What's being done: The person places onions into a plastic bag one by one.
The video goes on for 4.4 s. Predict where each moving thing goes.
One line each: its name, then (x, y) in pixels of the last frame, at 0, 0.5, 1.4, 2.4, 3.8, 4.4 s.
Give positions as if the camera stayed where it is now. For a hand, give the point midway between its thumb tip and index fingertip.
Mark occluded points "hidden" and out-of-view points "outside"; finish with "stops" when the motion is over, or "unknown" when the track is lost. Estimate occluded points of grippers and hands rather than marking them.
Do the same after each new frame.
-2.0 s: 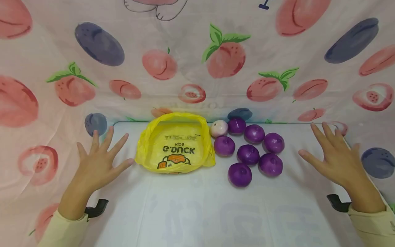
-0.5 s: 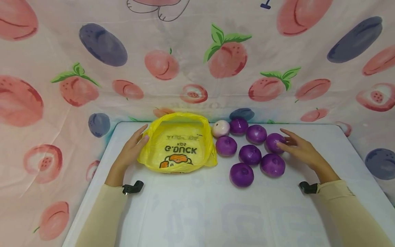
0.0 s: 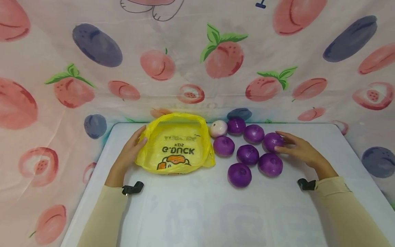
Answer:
purple onion: (273, 143) (273, 143) (273, 142) (239, 133) (186, 129) (174, 131)
right hand: (276, 139) (276, 141) (276, 140) (240, 132) (186, 125) (173, 128)

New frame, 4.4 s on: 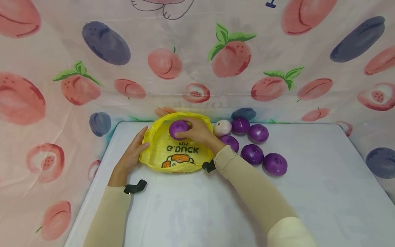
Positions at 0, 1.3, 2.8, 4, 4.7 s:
purple onion: (179, 130) (170, 132) stops
right hand: (177, 127) (168, 129) (171, 129) (197, 124) (230, 125)

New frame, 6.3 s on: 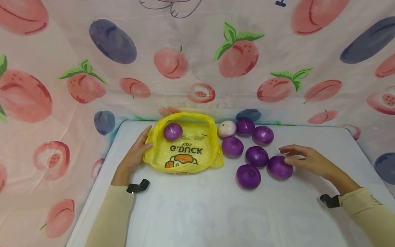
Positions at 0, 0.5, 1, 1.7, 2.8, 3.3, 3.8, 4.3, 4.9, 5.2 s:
purple onion: (280, 167) (279, 167) (279, 166) (283, 158) (253, 136) (235, 130) (220, 128) (208, 127) (197, 129) (193, 131)
right hand: (283, 155) (281, 162) (280, 163) (285, 155) (252, 133) (234, 126) (219, 124) (207, 122) (196, 123) (192, 125)

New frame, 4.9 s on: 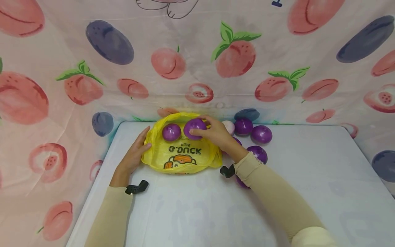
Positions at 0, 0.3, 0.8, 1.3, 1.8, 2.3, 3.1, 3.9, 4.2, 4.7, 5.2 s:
purple onion: (195, 129) (191, 131) (188, 132) (186, 133) (181, 134) stops
right hand: (194, 124) (190, 125) (187, 127) (187, 127) (181, 129) (182, 129) (184, 127) (184, 129) (190, 133) (208, 129) (227, 122)

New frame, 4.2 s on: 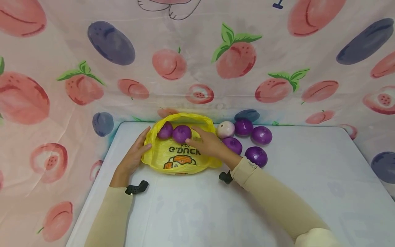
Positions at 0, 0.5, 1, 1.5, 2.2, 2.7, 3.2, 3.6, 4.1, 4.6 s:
right hand: (190, 133) (209, 129) (228, 123) (244, 121) (261, 121) (264, 125) (262, 128) (260, 130) stops

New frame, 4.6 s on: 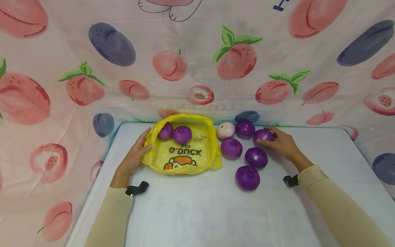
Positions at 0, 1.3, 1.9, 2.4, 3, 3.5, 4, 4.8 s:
purple onion: (264, 137) (252, 128) (241, 128) (225, 129) (211, 131) (201, 128) (185, 135) (171, 143)
purple onion: (247, 178) (247, 178) (247, 178) (247, 178) (238, 179) stops
right hand: (262, 134) (249, 127) (236, 125) (221, 125) (208, 127) (196, 125) (179, 133) (167, 140)

